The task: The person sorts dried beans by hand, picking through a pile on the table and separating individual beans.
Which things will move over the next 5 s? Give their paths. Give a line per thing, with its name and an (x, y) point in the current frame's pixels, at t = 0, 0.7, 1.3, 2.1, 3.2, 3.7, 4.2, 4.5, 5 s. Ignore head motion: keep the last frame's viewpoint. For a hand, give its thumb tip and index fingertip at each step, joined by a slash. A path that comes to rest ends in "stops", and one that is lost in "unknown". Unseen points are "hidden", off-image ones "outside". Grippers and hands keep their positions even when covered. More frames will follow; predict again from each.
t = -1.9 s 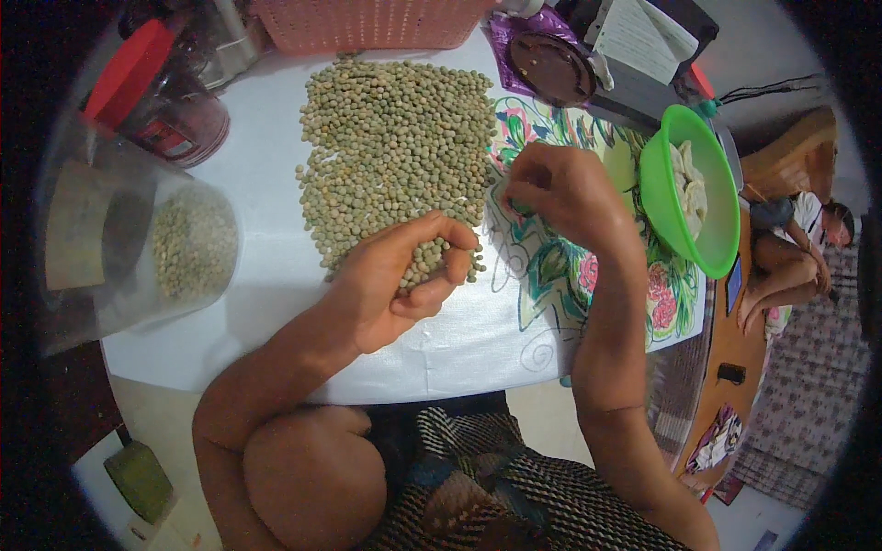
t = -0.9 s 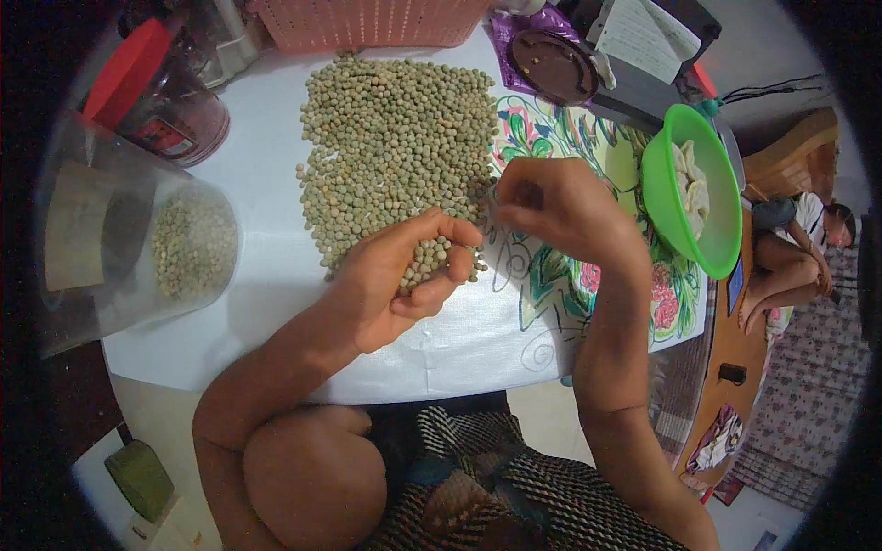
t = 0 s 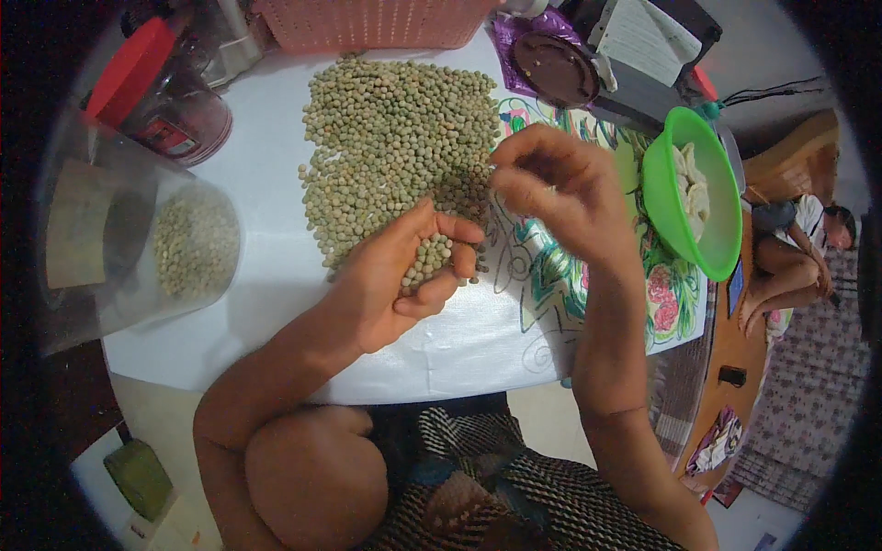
left hand: (427, 200)/(473, 236) (438, 211)/(471, 239) (433, 209)/(472, 236) (435, 206)/(469, 232) (433, 204)/(469, 230) (435, 205)/(472, 235) (442, 221)/(465, 241) stops
right hand: (508, 182)/(506, 176) (514, 161)/(517, 152) (511, 172)/(504, 166) (507, 185)/(506, 168) (514, 205)/(516, 193) (508, 204)/(512, 198) (518, 202)/(524, 194) (516, 220)/(521, 210) (522, 200)/(524, 194)

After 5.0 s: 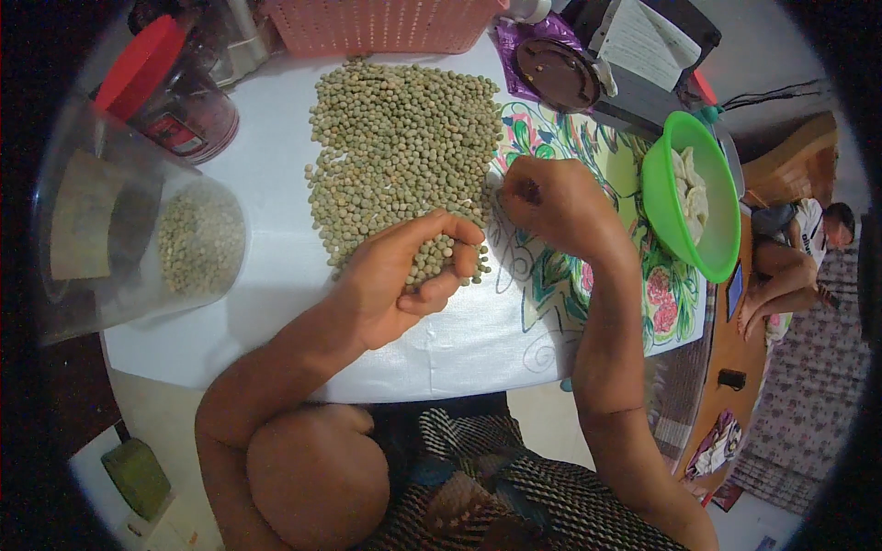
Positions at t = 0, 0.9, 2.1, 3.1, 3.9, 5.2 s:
handful of dried green beans: (430, 258) (430, 257) (432, 256) (432, 262) (428, 259) (415, 237)
left hand: (445, 220)/(470, 236) (442, 218)/(469, 236) (442, 217)/(469, 234) (445, 224)/(465, 240) (443, 215)/(468, 237) (426, 192)/(453, 208)
right hand: (521, 201)/(524, 196) (501, 204)/(502, 189) (520, 192)/(518, 181) (503, 192)/(504, 177) (545, 137)/(540, 136) (528, 123)/(520, 119)

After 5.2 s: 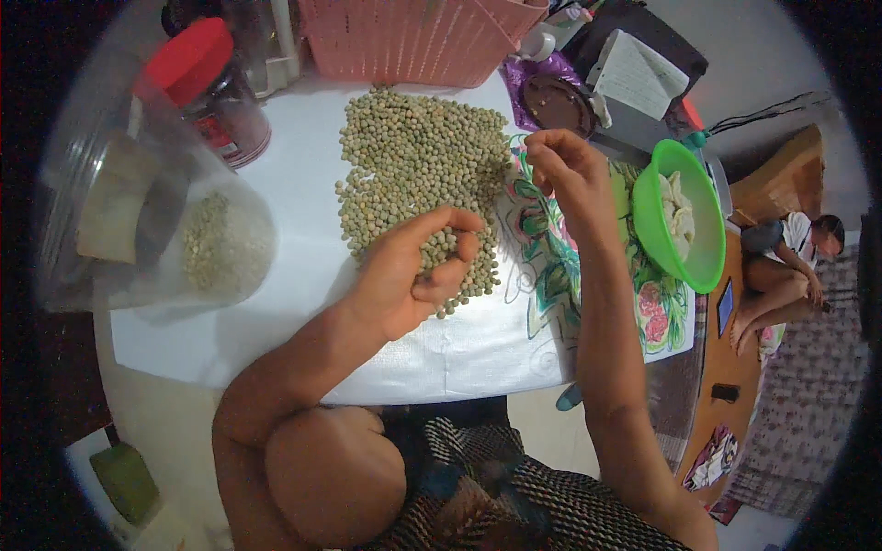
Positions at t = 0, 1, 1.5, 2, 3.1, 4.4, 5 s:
handful of dried green beans: (437, 249) (422, 236) stops
left hand: (448, 211)/(471, 225) (429, 202)/(449, 212) (438, 205)/(459, 216) (431, 202)/(455, 214) (425, 196)/(458, 213) (436, 207)/(458, 216) (437, 208)/(458, 216)
right hand: (532, 154)/(525, 151) (492, 179)/(487, 165) (498, 171)/(494, 161) (497, 166)/(500, 153) (483, 185)/(479, 175) (490, 191)/(492, 179) (489, 195)/(490, 182)

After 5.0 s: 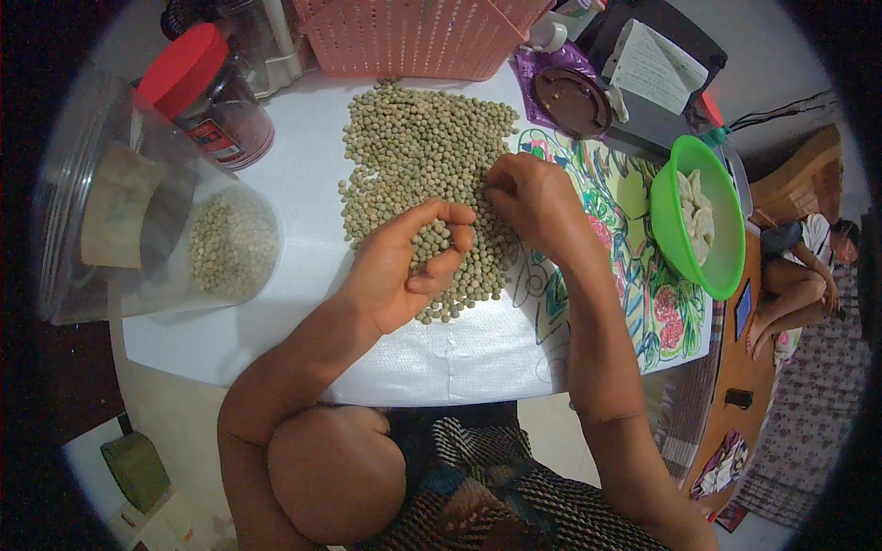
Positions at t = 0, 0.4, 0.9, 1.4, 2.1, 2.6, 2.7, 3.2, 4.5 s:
left hand: (441, 207)/(463, 216) (438, 204)/(463, 216) (438, 201)/(460, 219) (408, 174)/(431, 208) unknown
right hand: (499, 193)/(500, 179) (501, 180)/(499, 169) (494, 163)/(487, 161) (494, 158)/(487, 160) (481, 156)/(476, 157) (496, 149)/(490, 144) (505, 149)/(499, 148) (502, 176)/(504, 166) (490, 188)/(487, 178)

